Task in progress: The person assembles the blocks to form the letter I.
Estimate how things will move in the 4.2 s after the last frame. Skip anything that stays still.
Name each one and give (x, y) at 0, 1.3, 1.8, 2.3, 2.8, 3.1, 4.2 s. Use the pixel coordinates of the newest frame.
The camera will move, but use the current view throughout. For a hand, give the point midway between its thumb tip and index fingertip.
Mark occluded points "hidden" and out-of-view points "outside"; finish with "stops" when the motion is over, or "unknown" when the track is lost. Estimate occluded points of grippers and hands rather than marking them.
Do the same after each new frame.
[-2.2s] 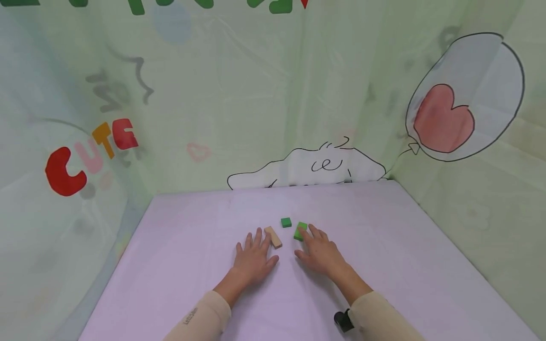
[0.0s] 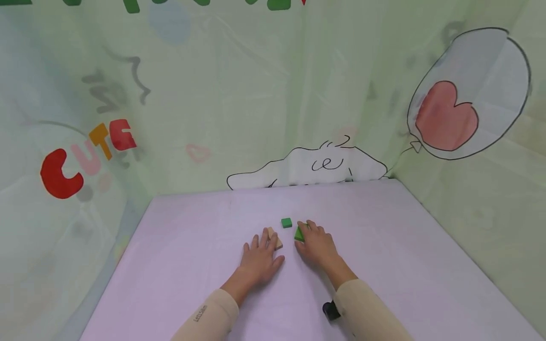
light green rectangular block: (300, 233) (300, 233) (299, 233) (298, 234) (294, 236) (292, 238) (290, 251)
right hand: (311, 232) (310, 232) (310, 232) (308, 232) (303, 234) (301, 236) (299, 252)

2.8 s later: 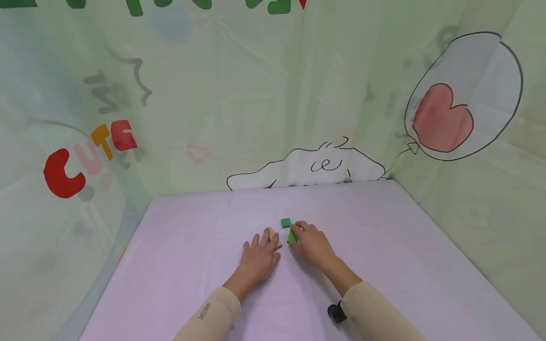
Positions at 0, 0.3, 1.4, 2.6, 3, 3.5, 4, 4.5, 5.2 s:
light green rectangular block: (293, 236) (292, 237) (290, 250) (290, 265) (289, 269) (288, 275) stops
right hand: (302, 234) (301, 236) (299, 251) (297, 265) (297, 269) (296, 275) (297, 280) stops

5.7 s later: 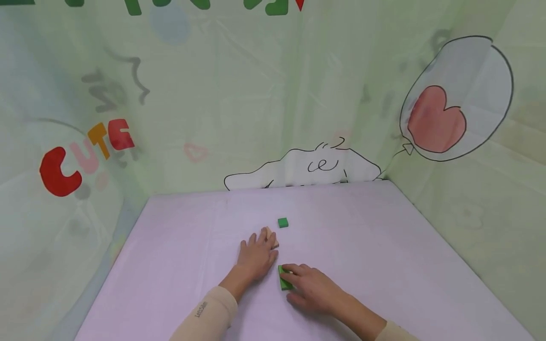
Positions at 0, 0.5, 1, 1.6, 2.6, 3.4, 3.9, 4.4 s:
natural wood rectangular block: (270, 237) (270, 237) (271, 238) (274, 239) (280, 242) (282, 248) stops
left hand: (288, 242) (287, 240) (287, 240) (290, 242) (296, 246) (296, 252) stops

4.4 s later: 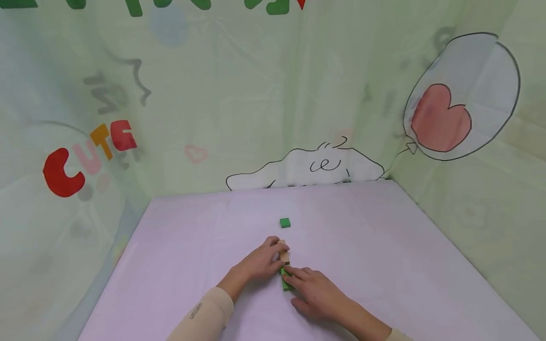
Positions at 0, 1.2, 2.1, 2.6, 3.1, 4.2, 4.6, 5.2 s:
left hand: (299, 255) (298, 256) (298, 257) (298, 257) (297, 256) (302, 266) stops
right hand: (299, 287) (300, 286) (300, 286) (299, 287) (300, 286) (300, 285) (303, 275) (309, 248)

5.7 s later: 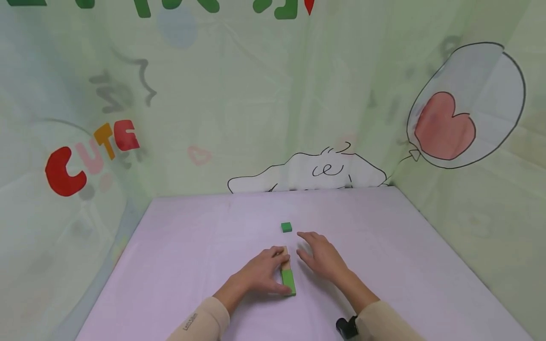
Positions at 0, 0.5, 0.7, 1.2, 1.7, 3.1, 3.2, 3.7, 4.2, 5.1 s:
right hand: (310, 242) (308, 235) (308, 233) (306, 229) (305, 226) stops

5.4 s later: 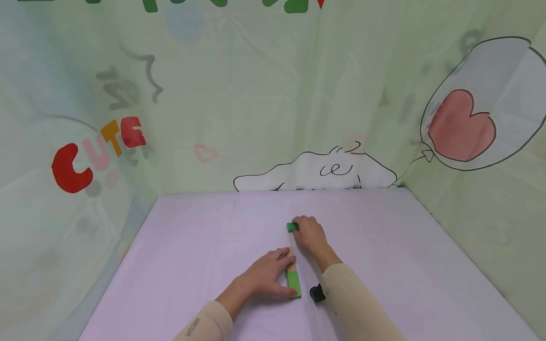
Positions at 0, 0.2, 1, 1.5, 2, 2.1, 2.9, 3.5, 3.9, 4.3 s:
small dark green square block: (293, 226) (292, 227) (292, 224) (288, 224) (286, 227) (287, 228) (287, 234) (287, 238) stops
right hand: (307, 226) (307, 226) (307, 223) (303, 225) (301, 227) (301, 228) (301, 234) (302, 238) stops

